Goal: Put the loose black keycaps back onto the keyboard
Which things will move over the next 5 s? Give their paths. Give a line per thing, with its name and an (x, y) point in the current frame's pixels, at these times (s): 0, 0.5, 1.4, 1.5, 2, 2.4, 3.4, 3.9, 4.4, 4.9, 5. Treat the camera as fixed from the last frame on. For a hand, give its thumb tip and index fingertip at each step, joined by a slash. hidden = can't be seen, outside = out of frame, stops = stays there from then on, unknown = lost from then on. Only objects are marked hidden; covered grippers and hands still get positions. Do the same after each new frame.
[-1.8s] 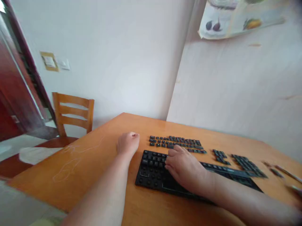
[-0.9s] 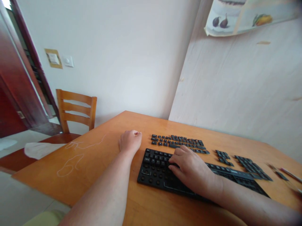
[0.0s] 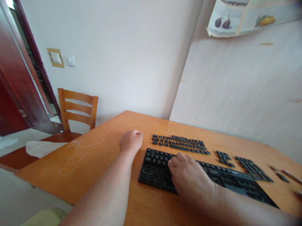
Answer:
black keycap: hidden hidden hidden hidden (173, 136) (173, 136) (174, 165) stops
right hand: (175, 176)/(173, 175) (179, 174)/(173, 172) (180, 139)/(178, 140) (180, 137)/(177, 137) (175, 136)/(174, 137) (173, 136)/(173, 136) (178, 167)/(177, 169) (176, 167)/(177, 170) (177, 169)/(178, 173) (182, 173)/(181, 178) (182, 177)/(182, 182)

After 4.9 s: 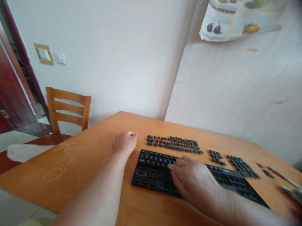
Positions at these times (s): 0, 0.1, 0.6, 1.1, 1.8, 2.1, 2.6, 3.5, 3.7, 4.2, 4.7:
black keycap: hidden hidden hidden hidden (171, 136) (171, 136) (172, 164) stops
right hand: (175, 174)/(174, 179) (176, 177)/(175, 183) (175, 171)/(176, 178) (177, 137)/(174, 139) (172, 137)/(172, 137) (172, 136)/(172, 137) (177, 165)/(175, 166) (176, 168)/(179, 176) (176, 167)/(179, 175) (175, 165)/(177, 173) (175, 164)/(175, 168)

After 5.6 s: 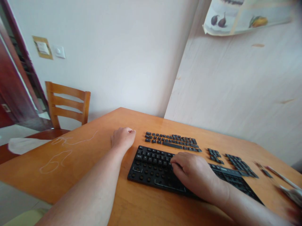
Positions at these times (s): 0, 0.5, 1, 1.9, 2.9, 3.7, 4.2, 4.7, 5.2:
black keycap: hidden hidden hidden (173, 133) (175, 164) stops
right hand: (176, 165)/(174, 171) (185, 140)/(182, 143) (177, 135)/(175, 134) (172, 134)/(174, 134) (179, 167)/(175, 167) (178, 168)/(178, 174) (183, 178)/(174, 163) (186, 177)/(176, 168) (187, 173)/(178, 173)

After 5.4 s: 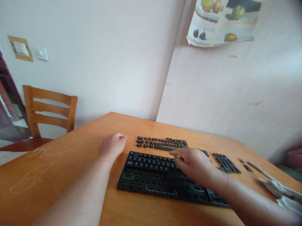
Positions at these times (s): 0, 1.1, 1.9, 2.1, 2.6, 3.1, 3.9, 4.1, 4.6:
black keycap: hidden (167, 139) (170, 155) (171, 169) stops
right hand: (177, 157)/(169, 156) (166, 137)/(168, 137) (173, 157)/(170, 157) (175, 170)/(172, 171) (175, 172)/(175, 177) (176, 173)/(176, 179) (183, 178)/(175, 175) (183, 181)/(175, 179) (183, 166)/(177, 168)

